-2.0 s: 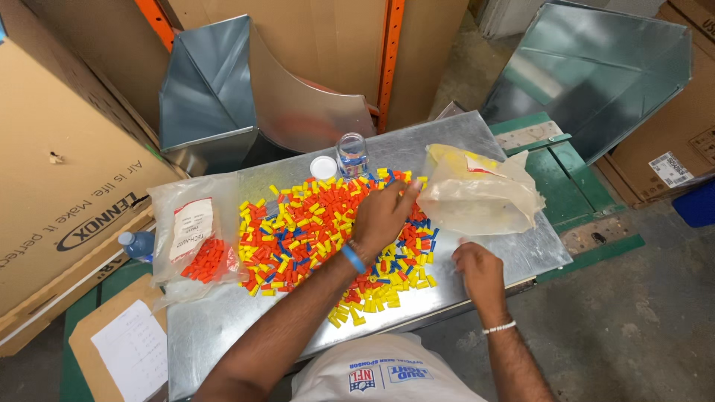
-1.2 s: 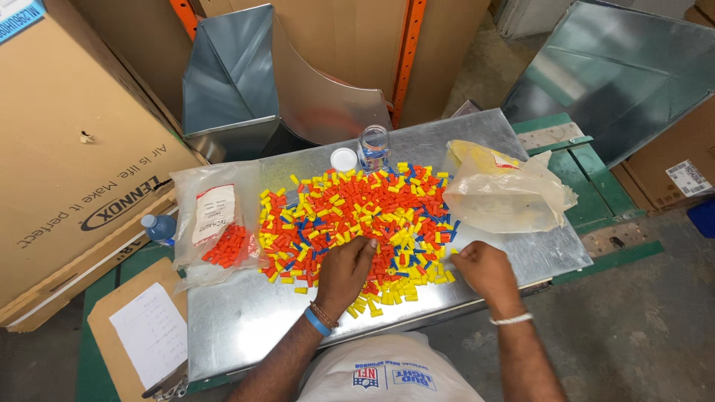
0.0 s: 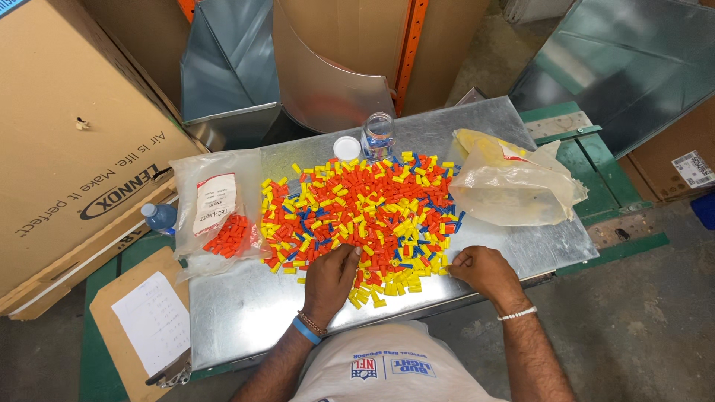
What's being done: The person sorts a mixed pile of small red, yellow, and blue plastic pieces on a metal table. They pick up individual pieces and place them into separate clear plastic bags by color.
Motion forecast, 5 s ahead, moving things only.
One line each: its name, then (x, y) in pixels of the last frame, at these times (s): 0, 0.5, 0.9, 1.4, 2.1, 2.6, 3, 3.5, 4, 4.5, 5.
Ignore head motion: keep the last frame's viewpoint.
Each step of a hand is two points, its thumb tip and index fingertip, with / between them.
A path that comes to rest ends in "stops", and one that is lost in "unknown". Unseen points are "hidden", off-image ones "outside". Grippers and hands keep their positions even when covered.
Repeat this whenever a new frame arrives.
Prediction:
small yellow plastic piece: (450, 268) (453, 259) (464, 245) hidden hidden hidden hidden hidden hidden hidden hidden
small red plastic piece: hidden hidden hidden hidden hidden hidden hidden (432, 242) (379, 260) (228, 235) hidden
left hand: (355, 249)/(358, 255) (357, 248)/(360, 253) (357, 247)/(359, 252) (348, 246)/(350, 251) (353, 251)/(354, 256) (356, 252)/(357, 256) (359, 256)/(359, 259) (359, 258)/(360, 260) (377, 262)/(377, 257) (244, 240)/(241, 233) (311, 269)/(308, 265)
right hand: (449, 270)/(456, 268) (447, 264)/(455, 258) (461, 255)/(465, 246) (456, 240)/(456, 235) (436, 247)/(432, 228) (452, 245)/(454, 233) (437, 257)/(434, 243) (434, 248)/(436, 237) (386, 263)/(379, 251) (368, 268)/(364, 250) (393, 252)/(387, 240)

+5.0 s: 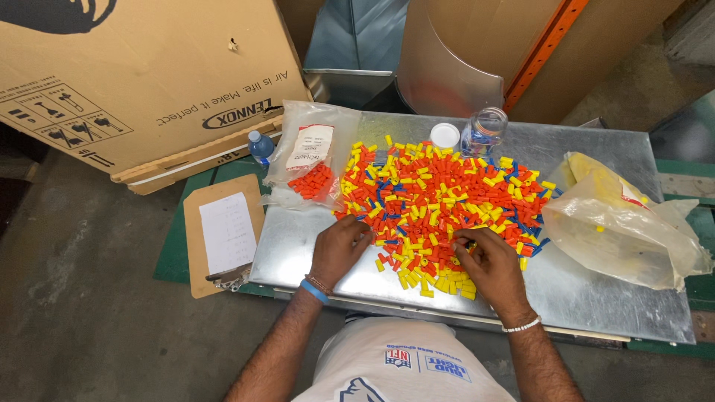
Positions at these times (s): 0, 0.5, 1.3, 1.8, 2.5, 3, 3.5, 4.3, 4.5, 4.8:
small red plastic piece: hidden (394, 238) (286, 194) stops
small yellow plastic piece: hidden hidden (508, 289) (511, 290) (524, 265) hidden hidden hidden hidden hidden
small red plastic piece: hidden hidden hidden hidden hidden (488, 253) (395, 241) hidden hidden hidden
left hand: (372, 235)/(370, 231) (383, 239)/(395, 232) (331, 199)/(328, 193) (398, 230)/(396, 220) (401, 236)/(399, 228) (420, 255)/(418, 241) (393, 248)/(394, 240) (387, 257)/(389, 254) (385, 273)/(380, 255) (378, 270)/(375, 257)
right hand: (459, 247)/(456, 234) (452, 251)/(449, 239) (508, 261)/(511, 250) (509, 299)/(513, 290) (521, 270)/(527, 268) (488, 259)/(487, 249) (409, 255)/(406, 242) (486, 248)/(485, 239) (482, 253)/(478, 241) (470, 252)/(467, 241)

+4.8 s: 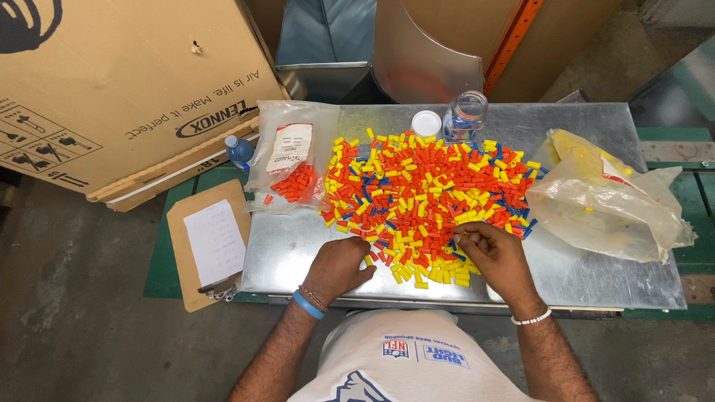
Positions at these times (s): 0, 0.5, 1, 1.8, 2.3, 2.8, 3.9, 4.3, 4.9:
small yellow plastic piece: (369, 260) (434, 251) (575, 213) hidden hidden hidden hidden hidden hidden
small blue plastic piece: hidden hidden hidden hidden hidden (461, 245) (461, 107) hidden hidden
small blue plastic piece: hidden hidden hidden hidden hidden hidden hidden (484, 255) (480, 207)
left hand: (371, 268)/(367, 255) (437, 258)/(436, 243) (434, 260)/(424, 236) (423, 255)/(412, 243) (428, 255)/(428, 245) (453, 257)/(456, 251) (464, 120)/(461, 117) (461, 130)/(457, 128) (443, 232)/(437, 230)
right hand: (461, 241)/(457, 231) (438, 255)/(434, 249) (564, 217)/(580, 210) (522, 258)/(525, 255) (523, 241)/(522, 239) (500, 247)/(499, 249) (456, 291)/(460, 289) (486, 256)/(489, 254) (474, 209)/(476, 202)

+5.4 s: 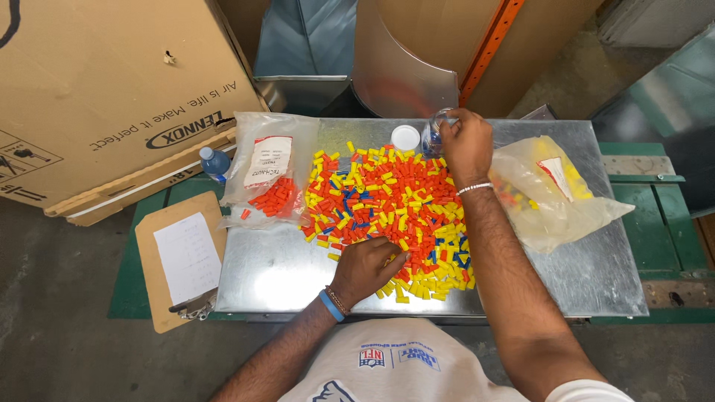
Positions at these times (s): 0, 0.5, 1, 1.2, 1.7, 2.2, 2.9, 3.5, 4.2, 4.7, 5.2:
small blue plastic piece: hidden hidden hidden hidden (437, 248) (436, 170) hidden hidden hidden hidden hidden
small yellow plastic piece: hidden hidden hidden hidden hidden hidden hidden (386, 315) (383, 323) (421, 314) (536, 215)
left hand: (405, 255)/(400, 255) (412, 254)/(410, 249) (418, 260)/(416, 254) (417, 265)/(413, 258) (434, 316)/(439, 299) (438, 279)/(425, 273) (400, 257)/(390, 260) (383, 283)/(372, 291) (360, 324)/(346, 330) (348, 310)/(336, 318) (368, 298)/(356, 308)
right hand: (447, 122)/(448, 116) (435, 226)/(436, 219) (433, 264)/(435, 249) (434, 263)/(437, 252) (438, 250)/(444, 246) (431, 169)/(435, 166) (475, 196)/(482, 185) (473, 331)/(475, 327) (378, 314)/(388, 318) (422, 311)/(425, 293) (527, 201)/(546, 206)

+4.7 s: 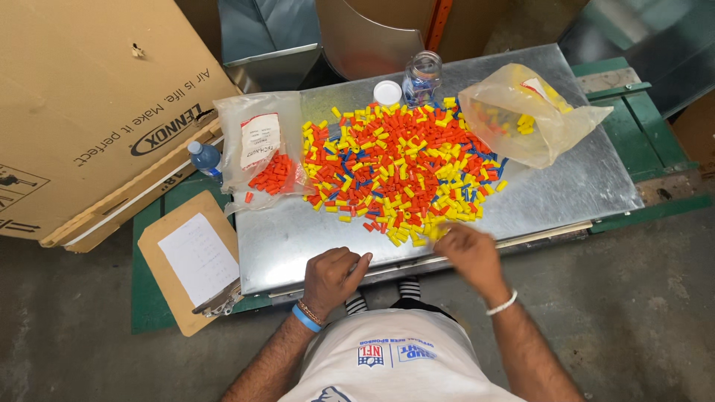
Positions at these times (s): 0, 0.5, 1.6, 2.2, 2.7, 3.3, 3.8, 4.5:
clear plastic bag of yellow pieces: (528, 114) (533, 108) (545, 110) stops
small yellow plastic piece: (440, 231) (526, 121) hidden hidden hidden hidden hidden hidden
small yellow plastic piece: hidden hidden (454, 222) (430, 227) (525, 132) hidden hidden hidden
small red plastic piece: hidden hidden hidden hidden hidden hidden (441, 204) (398, 190)
left hand: (369, 256)/(358, 267) (385, 241)/(376, 253) (418, 248)/(419, 241) (431, 229)/(427, 226) (406, 211)/(402, 207) (374, 204)/(370, 205) (379, 208)/(375, 210) (398, 199)/(402, 188)
right hand: (436, 245)/(436, 229) (512, 120)/(530, 122) (453, 230)/(453, 214) (433, 237)/(429, 227) (525, 137)/(531, 131) (447, 212)/(437, 200) (450, 209)/(439, 197) (397, 200)/(388, 192)

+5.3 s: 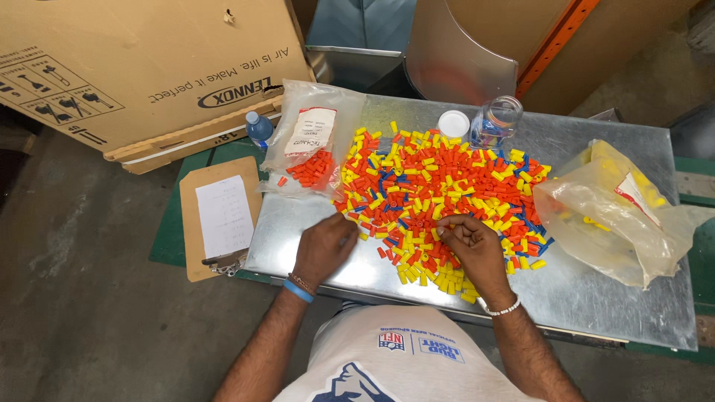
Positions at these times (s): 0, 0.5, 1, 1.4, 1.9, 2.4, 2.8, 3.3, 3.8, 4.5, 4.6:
small yellow plastic piece: hidden (392, 238) (492, 227) hidden hidden hidden hidden hidden hidden hidden hidden
small yellow plastic piece: hidden hidden hidden hidden (501, 244) (579, 221) stops
left hand: (359, 233)/(359, 232) (392, 242)/(395, 235) (436, 252)/(441, 235) (427, 257)/(425, 249) (423, 258)/(419, 252) (419, 257)/(415, 253) (423, 258)/(418, 255) (424, 261)/(419, 258) (427, 262)/(422, 260) (441, 263)/(439, 255) (442, 265)/(441, 256)
right hand: (440, 232)/(437, 223) (422, 251)/(422, 237) (488, 236)/(492, 226) (518, 239)/(534, 232) (500, 251)/(499, 238) (517, 250)/(520, 244) (484, 256)/(492, 249) (568, 231)/(595, 227) (477, 260)/(481, 250) (473, 249)/(478, 246) (474, 250)/(478, 245)

